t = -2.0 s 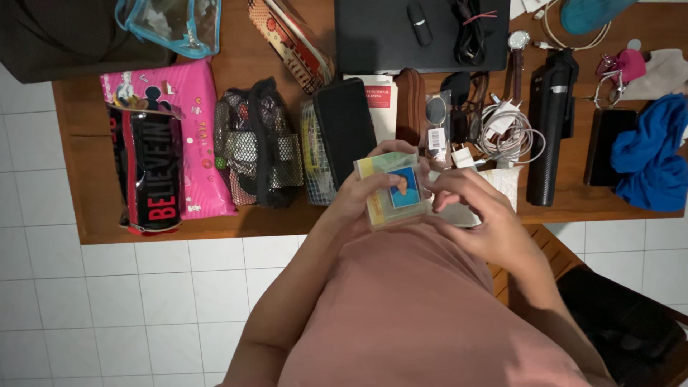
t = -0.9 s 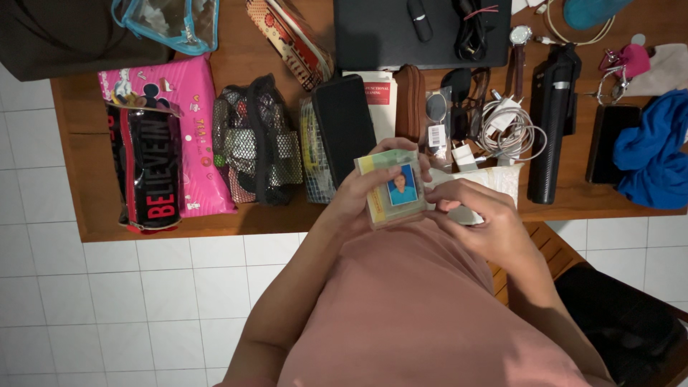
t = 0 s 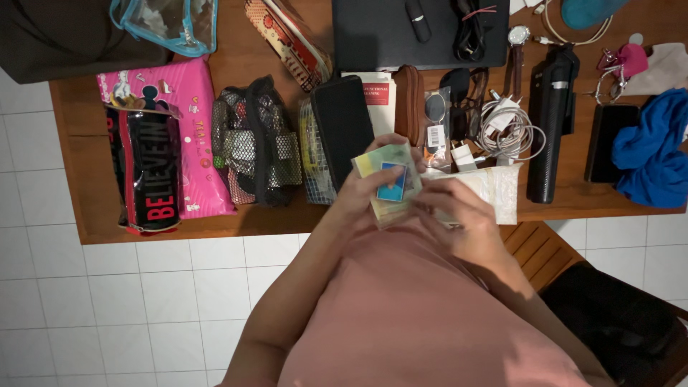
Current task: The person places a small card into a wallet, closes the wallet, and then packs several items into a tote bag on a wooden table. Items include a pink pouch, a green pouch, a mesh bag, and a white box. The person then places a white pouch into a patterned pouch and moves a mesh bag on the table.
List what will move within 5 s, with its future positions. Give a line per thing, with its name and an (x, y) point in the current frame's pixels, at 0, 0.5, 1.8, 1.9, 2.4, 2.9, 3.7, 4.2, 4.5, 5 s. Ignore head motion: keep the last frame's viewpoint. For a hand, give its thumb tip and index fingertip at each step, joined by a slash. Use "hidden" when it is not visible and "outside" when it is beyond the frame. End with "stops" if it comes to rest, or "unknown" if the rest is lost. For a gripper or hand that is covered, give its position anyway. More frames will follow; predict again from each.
stack of cards with small blue photo: (389, 186) (393, 186) (402, 185) (403, 186) (428, 145) (440, 130) (445, 137) (447, 137) (446, 137) (418, 121)
black wallet with pink lining: (343, 127) (343, 127) (343, 127) (343, 127) (347, 133) (360, 124) (391, 120) (389, 122) stops
left hand: (400, 172)/(404, 140) (409, 175)/(407, 140) (413, 179)/(422, 139) (414, 178)/(423, 134) (328, 149)/(324, 139) (378, 158)/(378, 124) (383, 149)/(391, 130) (373, 144)/(385, 139) (372, 152)/(389, 143) (379, 145)/(389, 132)
right hand: (413, 213)/(413, 197) (427, 194)/(430, 184) (412, 187)/(398, 178) (411, 188)/(398, 182) (433, 148)/(424, 145) (451, 132)/(433, 129) (453, 137)/(444, 126) (453, 136)/(438, 131) (454, 139)/(444, 128) (419, 134)/(432, 123)

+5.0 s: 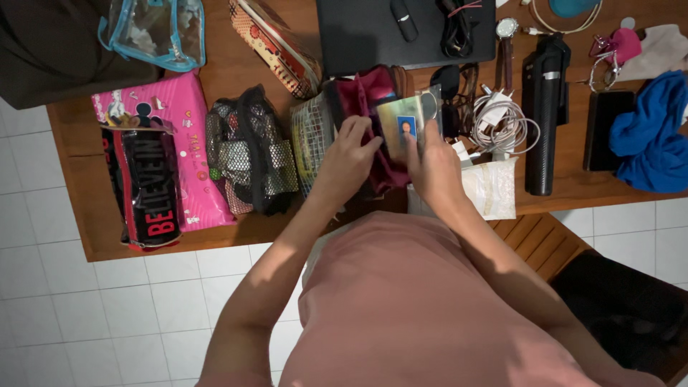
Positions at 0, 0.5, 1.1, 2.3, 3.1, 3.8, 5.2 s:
left hand: (369, 152)/(378, 138) (369, 148)/(377, 127) (361, 148)/(386, 123) (370, 151)/(380, 138) (366, 152)/(388, 133) (368, 150)/(391, 126) (359, 145)/(380, 113)
right hand: (408, 139)/(421, 127) (396, 144)/(407, 142) (392, 166)/(392, 140) (411, 130)/(419, 122) (411, 125)/(414, 117) (390, 146)/(394, 130) (388, 135)/(396, 115)

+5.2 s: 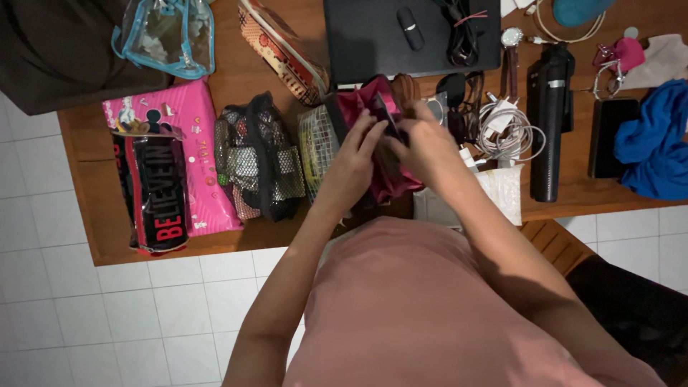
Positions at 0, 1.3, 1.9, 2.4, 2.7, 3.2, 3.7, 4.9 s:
black wallet with pink lining: (380, 138) (380, 137) (365, 148) (329, 137) (332, 139) (320, 136) (326, 145) (344, 159)
left hand: (362, 152)/(383, 121) (362, 140)/(345, 109) (343, 159)/(356, 135) (305, 137)/(327, 123) (312, 132)/(325, 119) (297, 122)/(317, 113) (301, 128)/(324, 121) (345, 165)/(332, 134)
right hand: (391, 141)/(398, 122) (395, 158)/(401, 136) (389, 169)/(386, 143) (389, 198)/(376, 167) (374, 205)/(369, 211) (389, 195)/(383, 191) (379, 196)/(379, 181) (387, 174)/(385, 163)

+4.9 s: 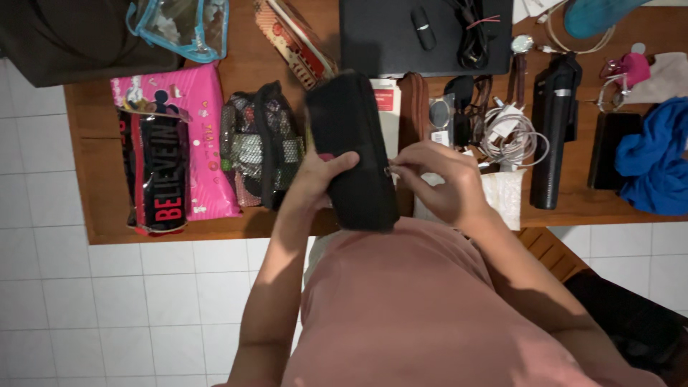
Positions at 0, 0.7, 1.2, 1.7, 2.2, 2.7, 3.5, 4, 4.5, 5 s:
black wallet with pink lining: (353, 152) (363, 187) (359, 189) (357, 190) (360, 191) (367, 189) (354, 191) (360, 189) (367, 190) (373, 190)
left hand: (353, 158)/(340, 126) (372, 187)/(342, 130) (371, 185)/(330, 134) (364, 185)/(324, 138) (370, 187)/(329, 140) (386, 223)/(338, 145) (362, 187)/(353, 162) (373, 192)/(349, 154) (381, 193)/(351, 156) (385, 194)/(358, 155)
right hand: (396, 170)/(395, 158) (385, 222)/(379, 211) (387, 224)/(381, 213) (385, 218)/(378, 211) (382, 215)/(378, 208) (388, 209)/(389, 200) (388, 248)/(382, 236) (390, 244)/(387, 236) (389, 213)/(389, 205) (393, 175)/(396, 167)

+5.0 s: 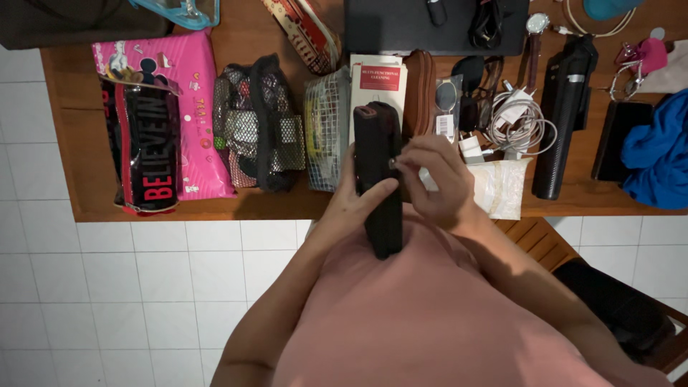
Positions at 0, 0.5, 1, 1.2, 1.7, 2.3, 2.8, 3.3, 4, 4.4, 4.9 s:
black wallet with pink lining: (380, 178) (389, 177) (393, 172) (396, 166) (365, 164) (383, 127) (391, 109) stops
black and red lettered pencil case: (142, 146) (142, 146) (142, 146) (142, 146) (142, 146) (142, 146) (142, 146) (142, 146) (142, 146) (142, 146) (140, 131)
left hand: (392, 183)/(365, 140) (388, 168)/(376, 139) (401, 166)/(379, 126) (408, 190)/(376, 116) (361, 151)/(329, 116) (375, 136)/(357, 117) (370, 126)/(354, 92) (386, 121)/(376, 82) (386, 120)/(374, 83) (380, 122)/(357, 76) (173, 156)/(93, 139)
right hand: (403, 163)/(407, 156) (408, 99)/(408, 95) (416, 105)/(416, 96) (426, 106)/(425, 95) (399, 123)/(381, 83) (394, 138)/(386, 132) (399, 122)/(424, 96) (392, 121)/(394, 81) stops

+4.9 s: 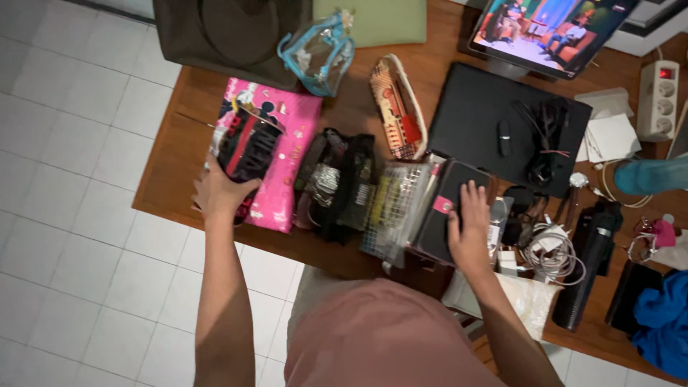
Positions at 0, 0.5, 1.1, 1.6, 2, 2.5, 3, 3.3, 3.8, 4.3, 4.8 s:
black and red lettered pencil case: (246, 156) (247, 170) (327, 105) (408, 81) stops
orange patterned pouch: (398, 108) (398, 108) (398, 109) (436, 99) (432, 79) (432, 96) stops
clear pouch with blue trim: (319, 56) (319, 56) (319, 56) (319, 56) (319, 56) (319, 56) (345, 58) (362, 65) stops
dark brown tote bag: (231, 38) (231, 38) (231, 38) (231, 38) (231, 38) (231, 2) outside outside (272, 166) (270, 173) (279, 179)
left hand: (262, 184)/(207, 149) (255, 184)/(223, 155) (327, 116)/(316, 96) (421, 93)/(392, 60) (374, 75)/(374, 57) (270, 9)/outside outside outside (302, 237)/(329, 237) (269, 205)/(277, 198) (275, 165)/(276, 139)
right hand: (453, 212)/(464, 186) (414, 186)/(422, 168) (416, 121)/(422, 120) (431, 104)/(441, 98) (398, 100)/(415, 77) (297, 115)/(303, 78) (327, 79)/(335, 70) (335, 88)/(339, 97) (337, 162)/(345, 145) (333, 188)/(336, 159) (358, 172)/(362, 162)

